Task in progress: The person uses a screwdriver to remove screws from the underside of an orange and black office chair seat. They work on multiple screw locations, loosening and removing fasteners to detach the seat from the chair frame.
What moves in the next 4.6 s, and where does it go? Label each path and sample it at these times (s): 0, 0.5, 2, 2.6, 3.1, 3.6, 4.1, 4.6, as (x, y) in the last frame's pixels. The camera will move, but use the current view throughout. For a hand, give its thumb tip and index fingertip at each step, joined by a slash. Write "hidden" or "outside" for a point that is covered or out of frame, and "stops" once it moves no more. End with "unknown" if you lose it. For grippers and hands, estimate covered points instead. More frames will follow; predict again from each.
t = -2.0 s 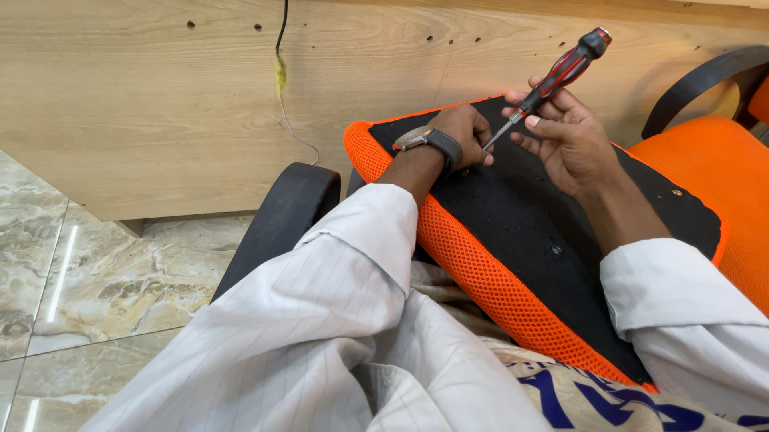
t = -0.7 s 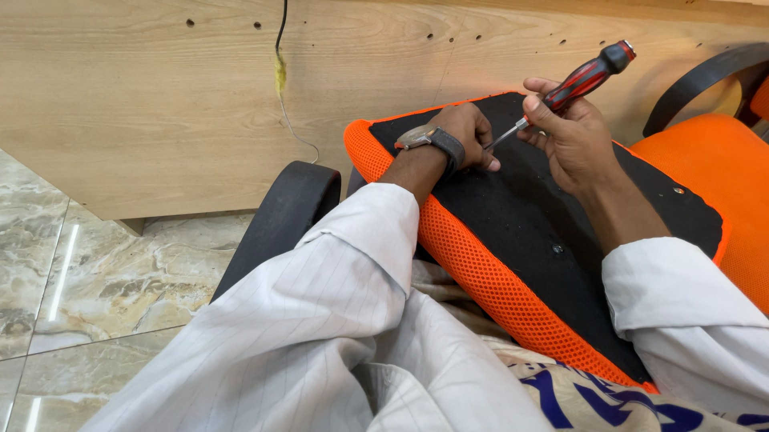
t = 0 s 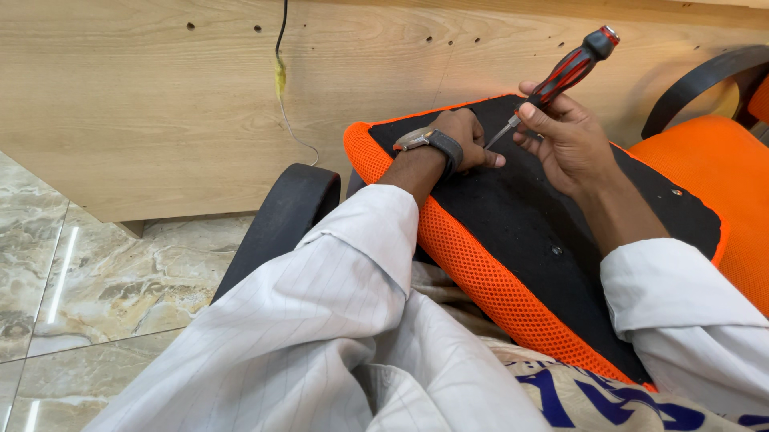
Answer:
left hand: (502, 166)/(475, 162) (494, 167)/(476, 161) (490, 160)/(492, 147) (488, 167)/(484, 149) (495, 167)/(491, 142) (489, 165)/(487, 152) (491, 170)/(487, 156) (498, 156)/(487, 149)
right hand: (525, 106)/(520, 84) (528, 103)/(524, 84) (515, 109)/(524, 85) (529, 113)/(531, 75) (537, 122)/(536, 87) (535, 107)/(546, 80) (521, 111)/(530, 78) (523, 105)/(531, 81)

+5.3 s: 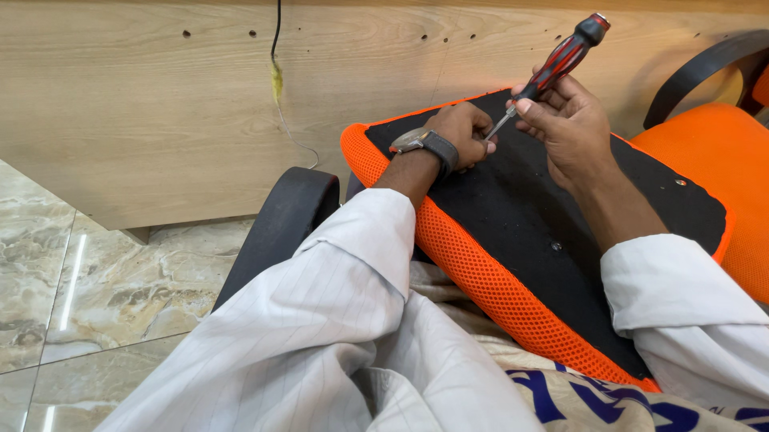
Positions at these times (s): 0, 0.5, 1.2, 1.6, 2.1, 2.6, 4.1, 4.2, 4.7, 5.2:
red and black screwdriver: (548, 76) (550, 77) (546, 73) (520, 62) (523, 64) (539, 83) (529, 70) (536, 73) (544, 79) (529, 66)
left hand: (495, 148)/(490, 145) (486, 155)/(487, 149) (485, 157)/(482, 150) (482, 148)/(478, 146) (478, 150)/(478, 148) (483, 157)/(480, 155) (492, 165)/(480, 158) (489, 157)/(485, 156) (483, 154)/(489, 146) (486, 150)/(487, 149)
right hand: (520, 103)/(529, 74) (518, 106)/(532, 70) (525, 99)/(522, 74) (501, 86)/(511, 83) (497, 83)/(501, 85) (510, 99)/(503, 109) (513, 101)/(511, 75) (521, 102)/(517, 72) (522, 97)/(528, 72) (509, 101)/(513, 69)

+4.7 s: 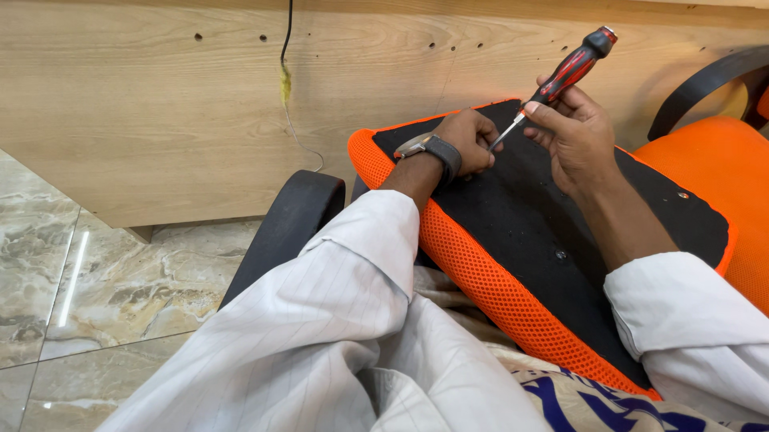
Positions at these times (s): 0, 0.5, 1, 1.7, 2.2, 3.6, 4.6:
red and black screwdriver: (554, 86) (539, 73) (547, 77) (544, 76) (548, 78) (554, 80) (555, 77)

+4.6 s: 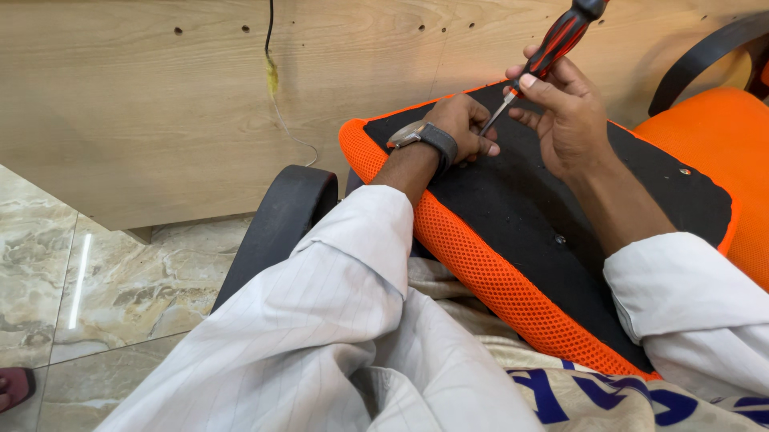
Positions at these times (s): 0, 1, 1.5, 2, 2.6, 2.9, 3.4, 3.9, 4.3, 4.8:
left hand: (495, 152)/(489, 141) (486, 143)/(491, 136) (490, 151)/(489, 141) (486, 161)/(485, 144) (490, 151)/(482, 142) (492, 153)/(487, 143) (487, 147)/(484, 144) (505, 134)/(478, 143) (509, 139)/(484, 143) (500, 144)/(490, 140)
right hand: (528, 82)/(530, 53) (523, 80)/(532, 54) (522, 84)/(533, 54) (522, 79)/(526, 60) (515, 84)/(528, 62) (537, 95)/(536, 47) (524, 89)/(534, 46) (516, 88)/(519, 63) (513, 82)/(515, 64) (516, 79)/(521, 54)

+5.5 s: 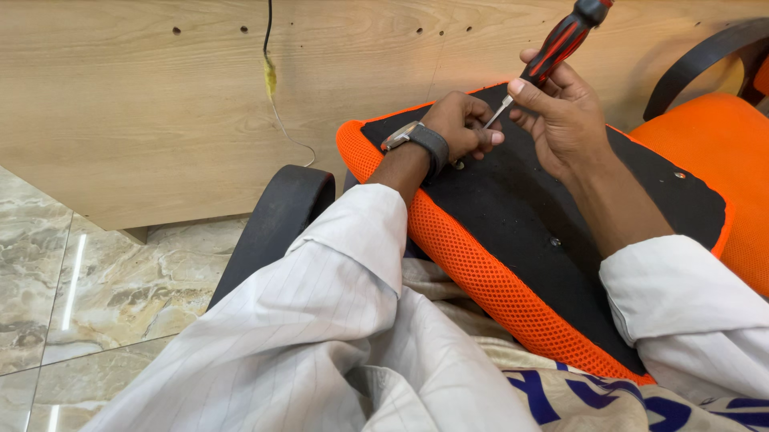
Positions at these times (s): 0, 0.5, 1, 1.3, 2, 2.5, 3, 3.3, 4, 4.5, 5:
red and black screwdriver: (546, 61) (547, 59) (536, 58) (535, 58) (528, 54) (540, 61) (531, 56) (529, 56) (537, 60) (542, 61) (534, 59)
left hand: (498, 139)/(494, 136) (488, 139)/(494, 124) (492, 146)/(494, 129) (490, 146)/(489, 135) (497, 142)/(491, 139) (481, 155)/(491, 144) (473, 152)/(495, 137) (474, 150)/(495, 138) (483, 157)/(478, 146) (470, 161)/(470, 152) (480, 144)/(482, 144)

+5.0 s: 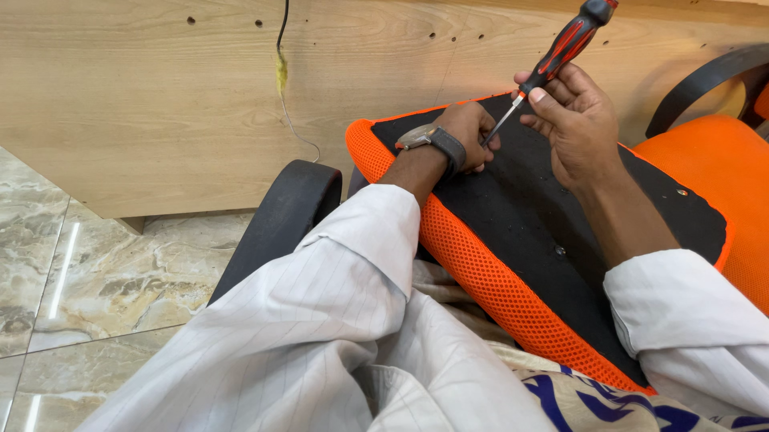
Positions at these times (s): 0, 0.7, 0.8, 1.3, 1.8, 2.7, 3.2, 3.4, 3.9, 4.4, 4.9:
red and black screwdriver: (549, 67) (550, 64) (559, 67) (548, 66) (548, 66) (534, 61) (514, 51) (508, 51) (507, 54) (492, 58) (437, 64)
orange and black chair seat: (537, 229) (537, 229) (537, 229) (539, 230) (539, 228) (539, 229) (534, 223) (533, 221) (533, 221) (523, 228) (517, 226)
left hand: (490, 149)/(491, 149) (492, 148)/(489, 149) (495, 151)/(489, 151) (499, 147)/(482, 153) (500, 156)/(488, 155) (489, 162)/(493, 150) (481, 158)/(482, 150) (476, 160)/(478, 150) (477, 158)/(479, 152) (461, 170)/(467, 163) (458, 160)/(464, 158)
right hand: (534, 92)/(537, 64) (529, 94)/(534, 66) (522, 95)/(535, 64) (529, 98)/(532, 60) (535, 94)/(534, 66) (518, 92)/(526, 53) (500, 79)/(508, 44) (493, 77)/(503, 43) (494, 81)/(502, 54) (472, 93)/(481, 60) (430, 109)/(429, 74)

